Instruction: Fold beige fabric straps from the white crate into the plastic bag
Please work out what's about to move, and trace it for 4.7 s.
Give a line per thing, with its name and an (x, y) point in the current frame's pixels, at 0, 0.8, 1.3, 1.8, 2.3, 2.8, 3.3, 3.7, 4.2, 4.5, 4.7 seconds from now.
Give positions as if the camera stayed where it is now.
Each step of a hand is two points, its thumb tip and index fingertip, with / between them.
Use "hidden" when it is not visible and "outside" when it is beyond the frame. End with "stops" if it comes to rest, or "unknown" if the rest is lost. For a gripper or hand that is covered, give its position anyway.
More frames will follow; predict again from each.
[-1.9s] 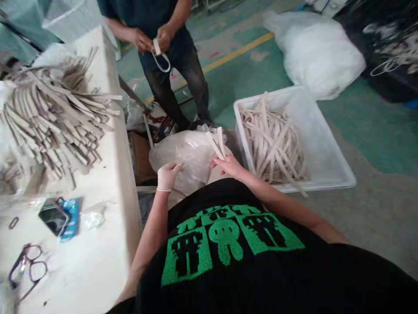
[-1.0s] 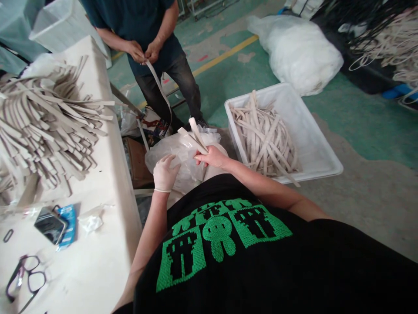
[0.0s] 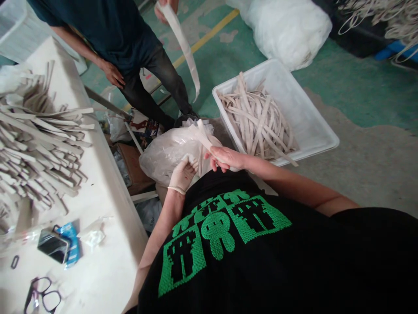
beige fabric strap: (205, 142) (205, 162) (204, 164) (203, 164) (200, 158) (194, 128) (213, 131) (217, 147) (210, 155) stops
beige fabric strap: (204, 135) (208, 161) (208, 161) (205, 155) (222, 148) (219, 136) (227, 127) (218, 136) (215, 152) (215, 150) (218, 147)
narrow clear plastic sleeve: (195, 164) (187, 150) (185, 152) (194, 156) (182, 148) (185, 116) (210, 108) (214, 124) (203, 132) stops
left hand: (188, 156)/(191, 160) (188, 147)/(190, 150) (189, 151)/(188, 155) (197, 153)/(202, 156) (192, 151)/(193, 153) (208, 144)/(206, 148) (217, 133)/(214, 136) (215, 139)/(212, 141) (207, 145)/(203, 146) stops
right hand: (206, 147)/(204, 161) (210, 177)/(216, 184) (211, 175)/(215, 180) (204, 174)/(205, 176) (221, 168)/(222, 174) (218, 154)/(218, 163) (222, 150)/(223, 160) (218, 156)/(222, 165) (217, 167)/(220, 174) (217, 165)/(221, 173) (219, 163)/(218, 171)

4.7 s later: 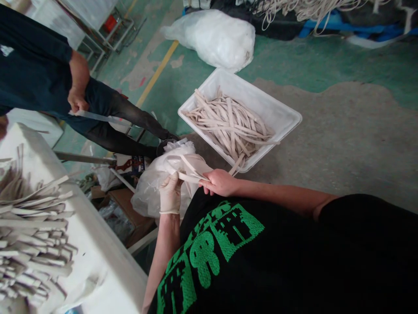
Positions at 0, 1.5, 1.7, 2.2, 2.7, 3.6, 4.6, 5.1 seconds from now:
beige fabric strap: (187, 178) (182, 181) (191, 196) (193, 166) (211, 164) (208, 135) (214, 129) (214, 129)
beige fabric strap: (191, 167) (217, 166) (198, 155) (189, 135) (231, 99) (201, 117) (236, 161) hidden
narrow clear plastic sleeve: (171, 163) (172, 179) (189, 195) (193, 166) (211, 164) (208, 135) (214, 129) (214, 129)
left hand: (177, 173)/(178, 172) (121, 167)/(119, 160) (158, 168)/(166, 162) (199, 176)/(209, 179) (211, 192)/(217, 201) (177, 201)/(175, 198) (158, 199)/(159, 201) unknown
right hand: (198, 183)/(200, 190) (216, 190)/(223, 192) (193, 182)/(199, 184) (187, 159)/(193, 159) (206, 140)/(210, 141) (198, 140)/(200, 147) (209, 142)/(209, 145) unknown

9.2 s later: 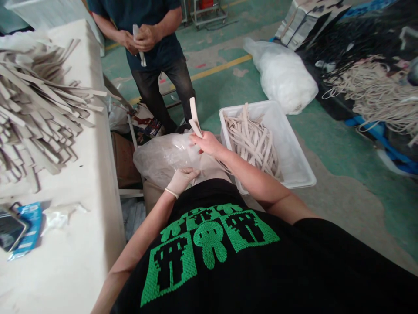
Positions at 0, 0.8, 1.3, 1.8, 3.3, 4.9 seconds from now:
beige fabric strap: (195, 120) (197, 168) (196, 168) (200, 169) (205, 141) (210, 162)
narrow clear plastic sleeve: (195, 177) (181, 149) (184, 148) (180, 154) (189, 112) (210, 143)
left hand: (203, 170)/(200, 174) (178, 147)/(184, 149) (186, 147)/(189, 153) (184, 151)/(185, 154) (208, 135)/(207, 138) (209, 155)/(208, 157)
right hand: (188, 136)/(190, 140) (196, 182)/(204, 198) (194, 179)/(202, 196) (203, 180)/(205, 180) (218, 165)/(215, 172) (212, 172)/(210, 181)

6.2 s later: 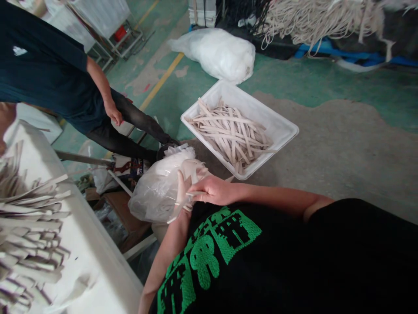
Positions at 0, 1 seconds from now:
beige fabric strap: (181, 192) (194, 184)
narrow clear plastic sleeve: (180, 194) (198, 196)
right hand: (191, 199)/(189, 202) (184, 176)/(191, 185)

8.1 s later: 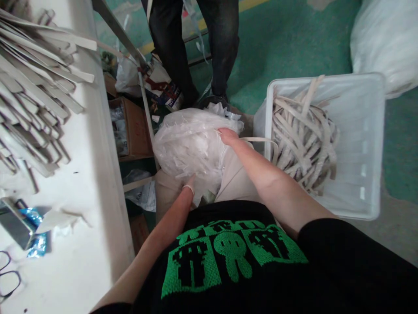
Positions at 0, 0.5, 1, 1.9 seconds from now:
large clear plastic bag: (191, 148) (189, 147) (183, 147) (181, 151)
right hand: (220, 134)/(218, 135) (212, 137)/(208, 136) (208, 132)/(207, 132) (250, 157)/(244, 153)

